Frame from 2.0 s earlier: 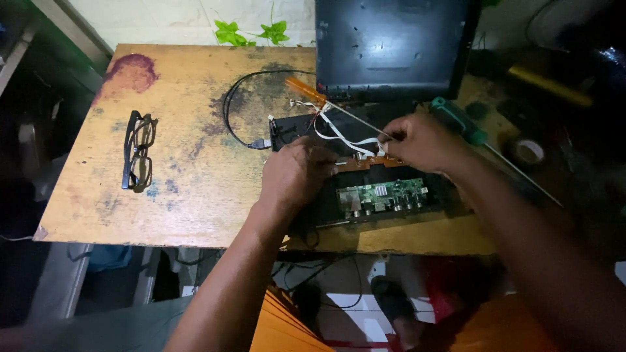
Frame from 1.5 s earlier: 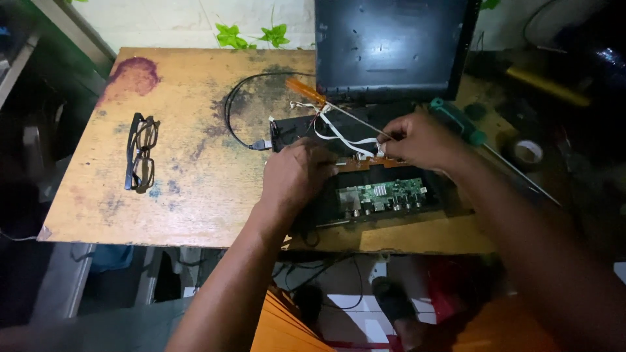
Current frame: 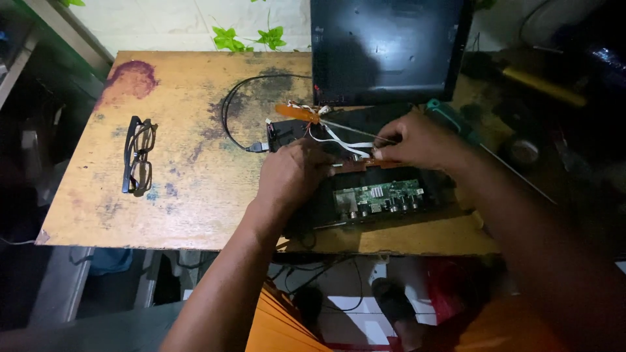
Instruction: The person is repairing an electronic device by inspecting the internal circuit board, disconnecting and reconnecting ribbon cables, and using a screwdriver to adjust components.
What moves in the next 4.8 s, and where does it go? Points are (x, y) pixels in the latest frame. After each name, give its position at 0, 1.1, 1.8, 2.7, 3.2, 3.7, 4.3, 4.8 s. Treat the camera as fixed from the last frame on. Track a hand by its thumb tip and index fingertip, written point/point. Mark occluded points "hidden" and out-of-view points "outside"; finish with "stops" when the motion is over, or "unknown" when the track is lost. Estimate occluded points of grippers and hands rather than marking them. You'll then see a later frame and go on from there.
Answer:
orange-handled screwdriver: (327, 122) (320, 114) (306, 131) (427, 127) (525, 123) (509, 119) (505, 116) (498, 117)
left hand: (337, 169)/(336, 159) (336, 163)/(326, 152) (333, 157)/(324, 151) (332, 167)/(333, 158) (319, 153)/(311, 153) (340, 148)/(333, 146) stops
right hand: (374, 154)/(374, 148) (368, 155)/(367, 144) (359, 150)/(359, 144) (390, 113)/(386, 104) (380, 147)/(379, 155) (370, 152)/(371, 156) (366, 152)/(368, 156) (367, 148)/(369, 156)

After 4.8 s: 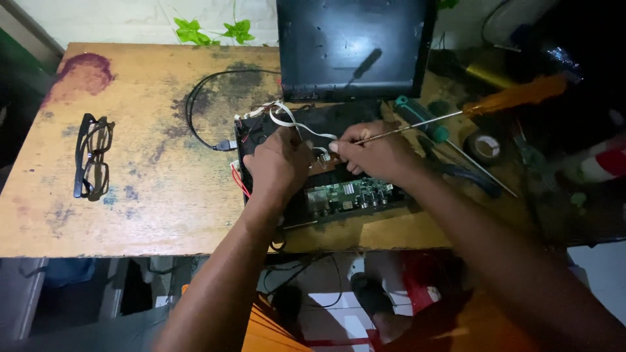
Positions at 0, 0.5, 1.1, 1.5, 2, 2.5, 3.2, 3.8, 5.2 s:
orange-handled screwdriver: (460, 112) (468, 115) (466, 109) (463, 114) (473, 113) (470, 112) (467, 117) (468, 114) (469, 109)
left hand: (310, 148)/(301, 146) (333, 158)/(318, 151) (311, 167)/(312, 160) (309, 168)/(311, 160) (315, 168)/(324, 151) (316, 169)/(320, 152) (313, 171)/(319, 159) (320, 169)/(326, 149) (317, 168)/(323, 155)

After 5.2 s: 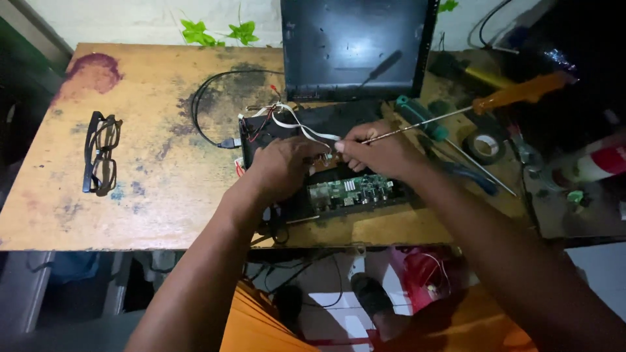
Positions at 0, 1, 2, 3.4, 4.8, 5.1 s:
orange-handled screwdriver: (468, 109) (468, 111) (497, 123) (490, 140) (492, 122) (487, 96)
right hand: (341, 146)/(343, 152) (340, 144)/(342, 149) (360, 142)/(361, 149) (354, 143)/(351, 149) (357, 142)/(357, 148) (355, 138)/(359, 149)

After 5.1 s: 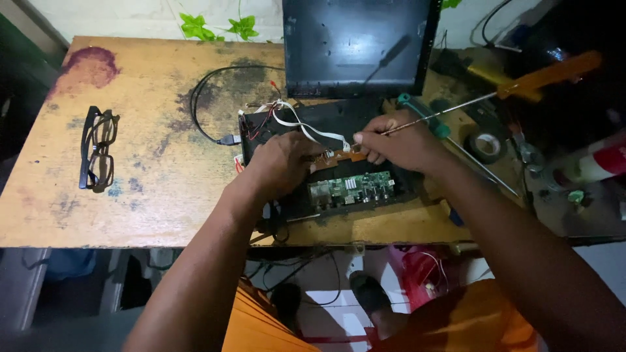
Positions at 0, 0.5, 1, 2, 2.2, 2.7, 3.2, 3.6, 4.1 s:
orange-handled screwdriver: (492, 95) (524, 128) (434, 198) (431, 203) (435, 201) (428, 188) (427, 190) (409, 222) (423, 226)
left hand: (318, 168)/(325, 155) (316, 166)/(318, 159) (296, 166)/(297, 154) (297, 165)/(293, 161) (296, 164)/(294, 158) (297, 165)/(292, 159) (298, 165)/(302, 155) (299, 165)/(299, 153) (299, 164)/(304, 153)
right hand: (358, 136)/(361, 148) (386, 131)/(383, 137) (379, 139)/(378, 139) (384, 154)/(387, 145) (383, 151)/(386, 144) (376, 152)/(381, 144) (376, 149)/(381, 141) (381, 154)/(384, 143) (383, 168)/(381, 151)

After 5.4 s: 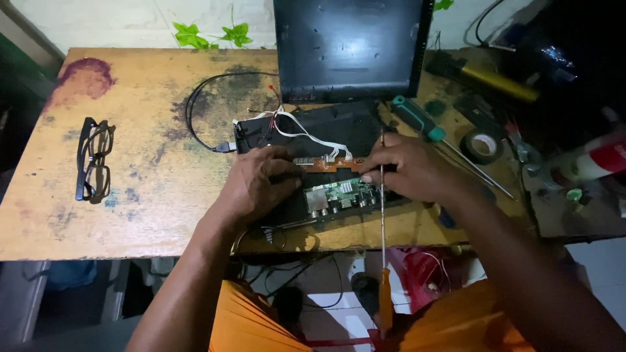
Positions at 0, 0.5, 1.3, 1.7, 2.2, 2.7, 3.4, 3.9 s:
orange-handled screwdriver: (383, 246) (376, 236) (359, 150) (344, 129) stops
left hand: (298, 182)/(302, 169) (298, 193)/(302, 175) (311, 236)/(313, 218) (309, 234)/(311, 218) (311, 233)/(311, 219) (312, 232)/(311, 217) (312, 234)/(312, 219) (312, 228)/(315, 216)
right hand: (370, 178)/(364, 172) (384, 173)/(378, 170) (421, 146)/(429, 168) (404, 139)/(411, 162) (400, 129)/(407, 147) (386, 182)/(377, 174) stops

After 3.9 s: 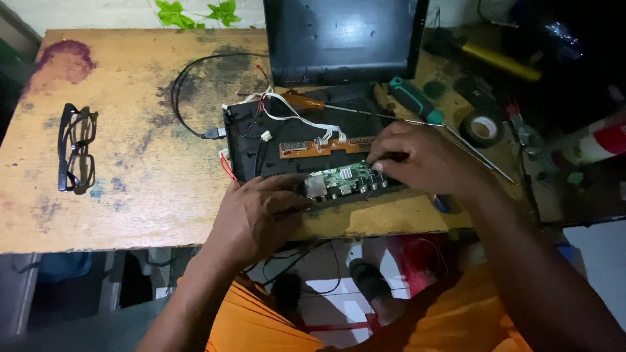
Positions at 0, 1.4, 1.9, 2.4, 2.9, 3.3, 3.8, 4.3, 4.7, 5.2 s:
left hand: (304, 215)/(308, 203) (302, 216)/(311, 177) (314, 221)/(316, 183) (316, 221)/(317, 202) (314, 214)/(317, 207) (306, 216)/(311, 208) (310, 218)/(308, 211) (312, 221)/(312, 202) stops
right hand: (379, 169)/(375, 162) (393, 194)/(383, 176) (390, 196)/(381, 177) (371, 176)/(363, 161) (368, 181)/(352, 167) (368, 181)/(351, 169) (355, 186)/(351, 168) (359, 166)/(344, 164) (358, 174)/(344, 174) (391, 181)/(381, 169)

